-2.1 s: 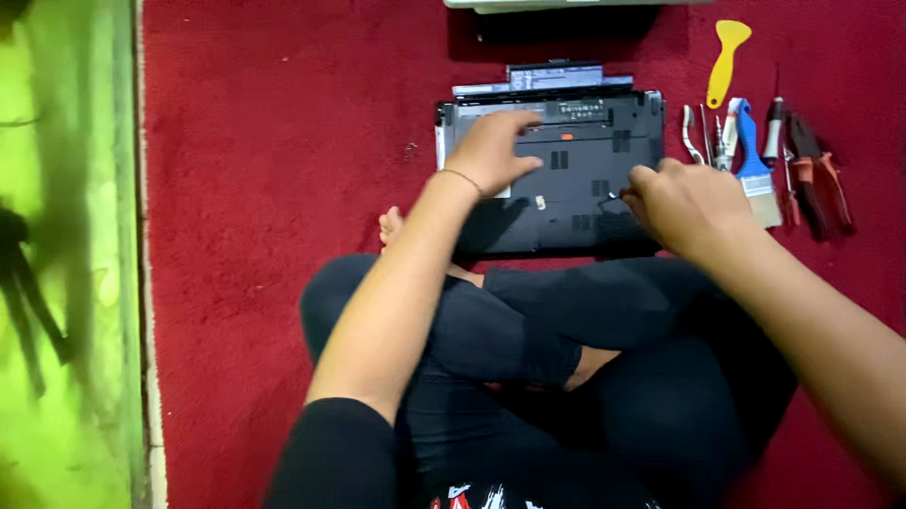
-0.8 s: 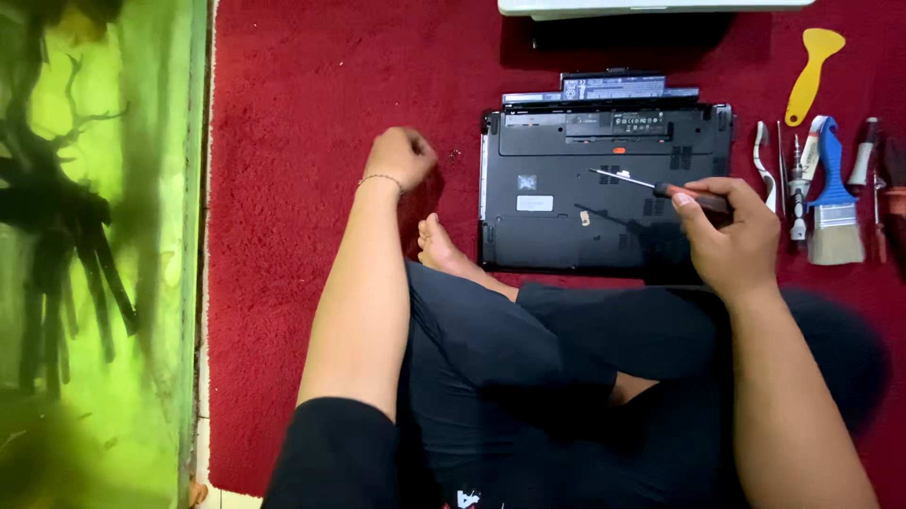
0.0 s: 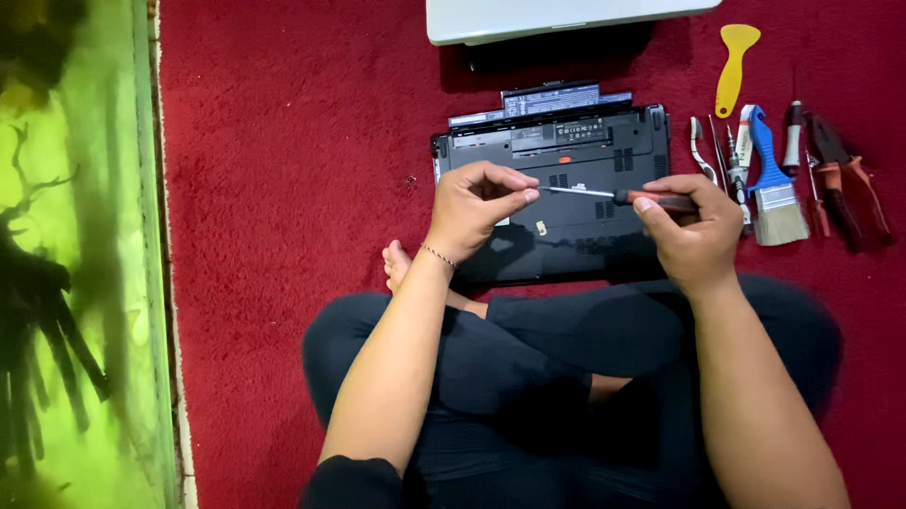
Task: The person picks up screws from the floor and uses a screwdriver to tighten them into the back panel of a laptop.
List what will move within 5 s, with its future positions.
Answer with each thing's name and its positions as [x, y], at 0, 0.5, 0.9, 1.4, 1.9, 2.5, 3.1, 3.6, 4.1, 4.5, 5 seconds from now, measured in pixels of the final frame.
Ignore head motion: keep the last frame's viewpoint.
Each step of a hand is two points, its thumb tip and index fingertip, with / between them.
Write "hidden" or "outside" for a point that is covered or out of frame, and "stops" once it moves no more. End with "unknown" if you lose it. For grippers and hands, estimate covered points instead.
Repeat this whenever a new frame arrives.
orange-handled screwdriver: [623, 197] [622, 201] [624, 204] [624, 204] [660, 199] [735, 214] [712, 217] [715, 220] [718, 213] [722, 218] [724, 225]
tiny screw: [539, 188] [544, 194] [546, 197] [546, 200] [577, 192] [674, 215] [668, 219] hidden hidden hidden hidden
left hand: [536, 195]/[525, 190] [540, 203]/[529, 196] [542, 205]/[529, 198] [541, 209]/[530, 200] [543, 208]/[544, 182] [521, 254]/[541, 195] [533, 263]/[551, 203] [696, 232]/[723, 221] [704, 225]/[721, 218] [716, 224]/[728, 219] [734, 233]/[722, 229]
right hand: [638, 198]/[648, 190] [637, 202]/[646, 193] [638, 203]/[648, 195] [641, 205]/[650, 194] [676, 205]/[693, 190] [741, 218]/[768, 213] [700, 223]/[735, 219] [716, 224]/[737, 199] [726, 232]/[732, 189] [731, 230]/[754, 220] [734, 212]/[793, 243]

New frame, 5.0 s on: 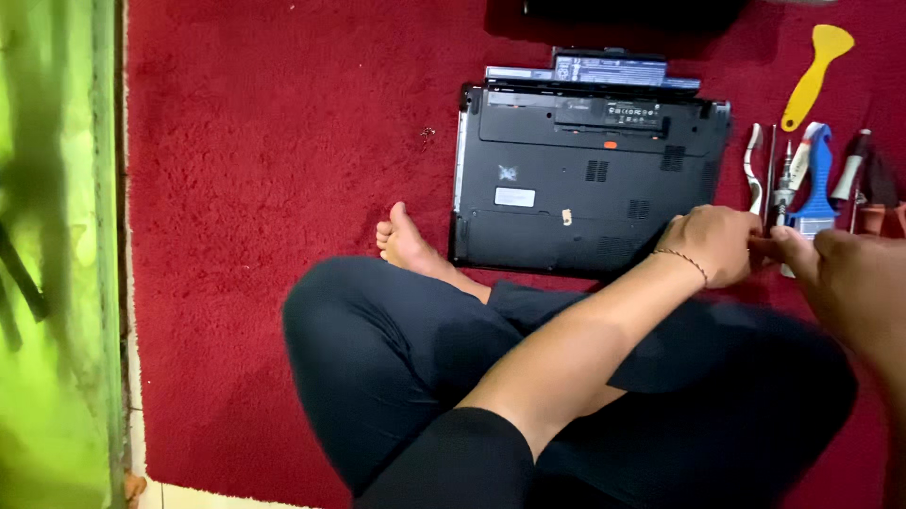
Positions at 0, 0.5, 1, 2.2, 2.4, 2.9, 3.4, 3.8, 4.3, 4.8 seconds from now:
orange-handled screwdriver: [760, 246] [781, 247] [762, 240] [717, 169] [652, 148] [661, 140] [662, 157] [661, 157] [655, 165] [635, 169]
tiny screw: hidden hidden hidden hidden hidden [529, 136] [572, 141] [574, 141] [573, 159] [573, 161]
left hand: [772, 257]/[755, 249] [773, 232]/[755, 247] [750, 249]/[749, 257] [417, 134]/[432, 130] [407, 132]/[421, 134] [521, 137]/[529, 138] [563, 135]/[567, 140] [565, 139]/[570, 143] [563, 155]/[564, 162] [538, 173]/[547, 158]
right hand: [775, 234]/[825, 279] [787, 274]/[791, 237] [761, 235]/[829, 267] [728, 178]/[748, 169] [666, 159]/[672, 151] [676, 157]/[698, 139] [683, 155]/[707, 147] [685, 155]/[708, 149] [674, 168]/[698, 155] [644, 175]/[658, 168]

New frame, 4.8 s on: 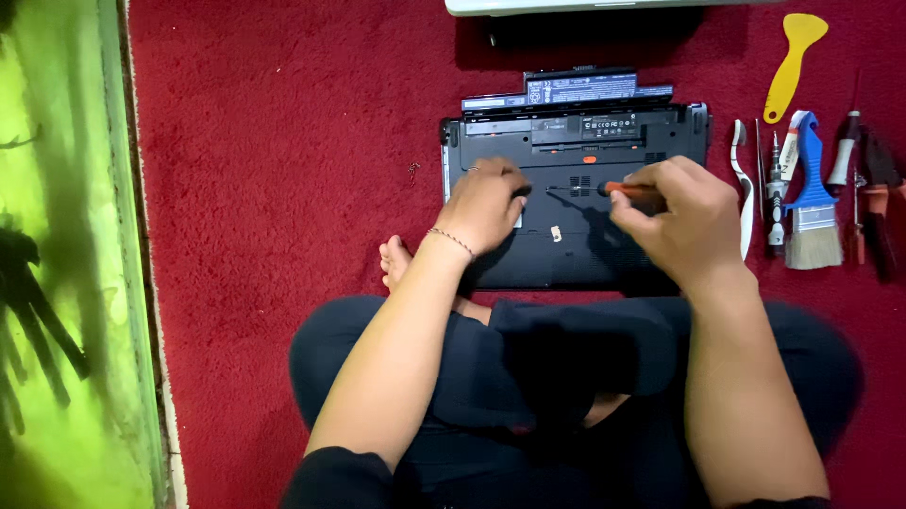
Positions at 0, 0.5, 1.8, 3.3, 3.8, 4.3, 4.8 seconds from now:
orange-handled screwdriver: [609, 189] [603, 189] [560, 176] [558, 189] [568, 183] [558, 188] [564, 190]
left hand: [521, 199]/[529, 182] [525, 214]/[542, 188] [573, 193]/[580, 125] [569, 194]/[584, 183] [561, 200]/[580, 186] [565, 196]/[570, 194] [567, 204]/[575, 197]
right hand: [619, 195]/[631, 187] [609, 196]/[622, 185] [569, 191]/[587, 164] [568, 184]/[593, 177] [551, 185]/[603, 185] [567, 198]/[584, 182] [572, 186]/[610, 193]

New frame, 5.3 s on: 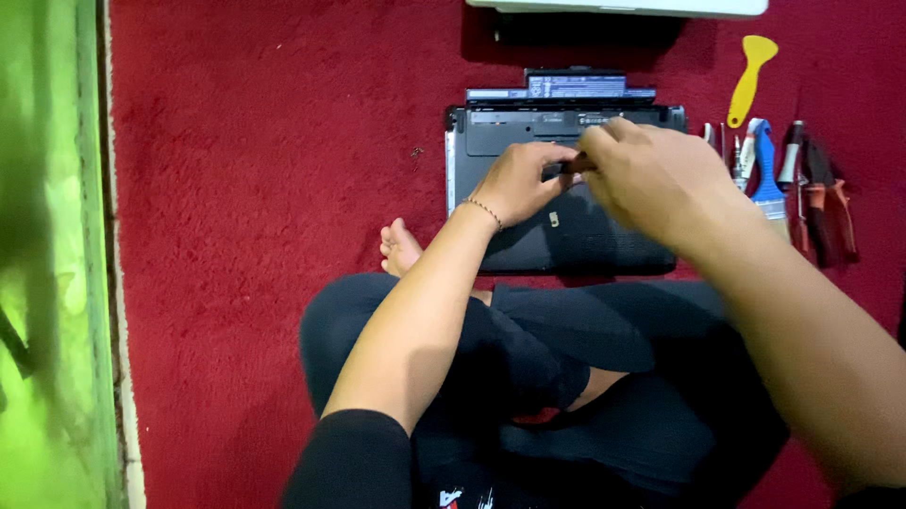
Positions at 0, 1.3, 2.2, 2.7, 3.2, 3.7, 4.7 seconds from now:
orange-handled screwdriver: [571, 165] [571, 171] [605, 161] [588, 161] [588, 158] [598, 153] [608, 153]
tiny screw: hidden hidden hidden hidden hidden [505, 150] [534, 147]
left hand: [578, 174]/[582, 173] [568, 179]/[585, 169] [388, 157]/[407, 154] [403, 164]/[398, 167] [407, 168]/[405, 173] [500, 144]/[499, 162] [525, 145]/[526, 151]
right hand: [587, 174]/[601, 161] [589, 157]/[629, 164] [616, 167]/[632, 162] [591, 172]/[603, 164] [601, 167]/[603, 166] [625, 160]/[627, 152] [623, 153]/[635, 144]

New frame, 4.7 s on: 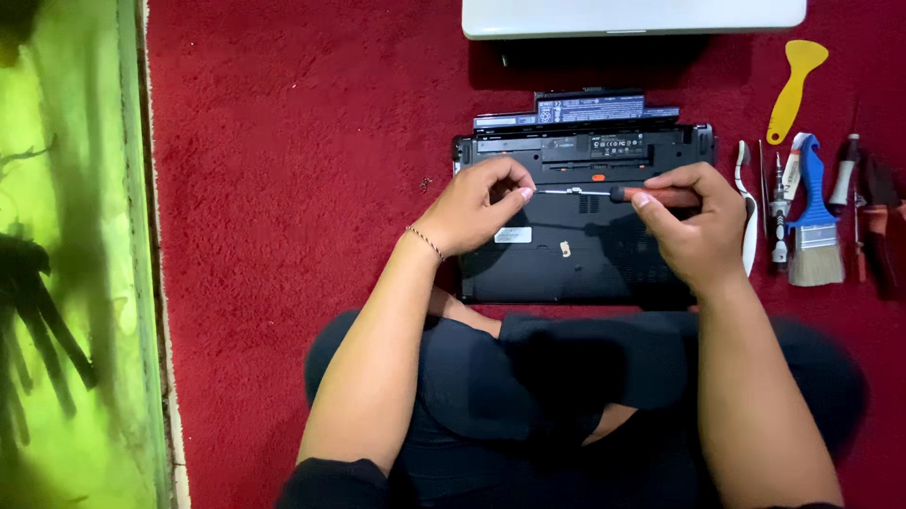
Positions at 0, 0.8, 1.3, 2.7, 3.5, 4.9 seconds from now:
orange-handled screwdriver: [620, 194] [653, 180] [646, 203] [635, 169] [475, 161] [454, 162]
black laptop: [583, 216] [581, 220] [576, 212] [569, 243] stops
tiny screw: [537, 191] [563, 171] hidden hidden hidden hidden
left hand: [527, 191]/[529, 195] [492, 199]/[471, 164] [490, 244]/[466, 217] [469, 246]/[456, 239] [433, 186]/[444, 177] [459, 174]/[472, 165]
right hand: [636, 194]/[650, 186] [657, 195]/[680, 178] [643, 220]/[665, 199] [637, 191]/[651, 176] [479, 159]/[490, 147] [433, 150]/[468, 138]

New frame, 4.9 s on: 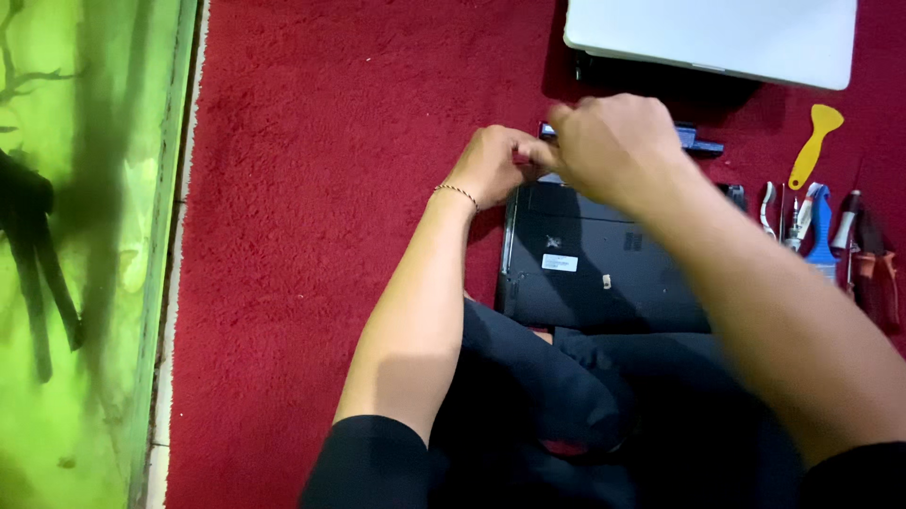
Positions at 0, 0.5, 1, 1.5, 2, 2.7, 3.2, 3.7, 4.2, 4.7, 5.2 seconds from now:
left hand: [540, 172]/[553, 165] [549, 164]/[562, 150] [532, 162]/[548, 166] [542, 168]/[546, 160] [532, 172]/[525, 181] [542, 168]/[550, 159] [545, 165]/[547, 163] [552, 168]/[552, 155] [521, 170]/[515, 173] [461, 173]/[459, 169] [472, 175]/[472, 174]
right hand: [541, 142]/[571, 137] [532, 131]/[572, 133] [511, 132]/[553, 110] [522, 129]/[567, 145] [512, 149]/[553, 130] [527, 133]/[566, 143] [543, 161]/[547, 138] [532, 129]/[574, 151] [520, 143]/[549, 128] [530, 154]/[563, 134] [537, 161]/[555, 131]

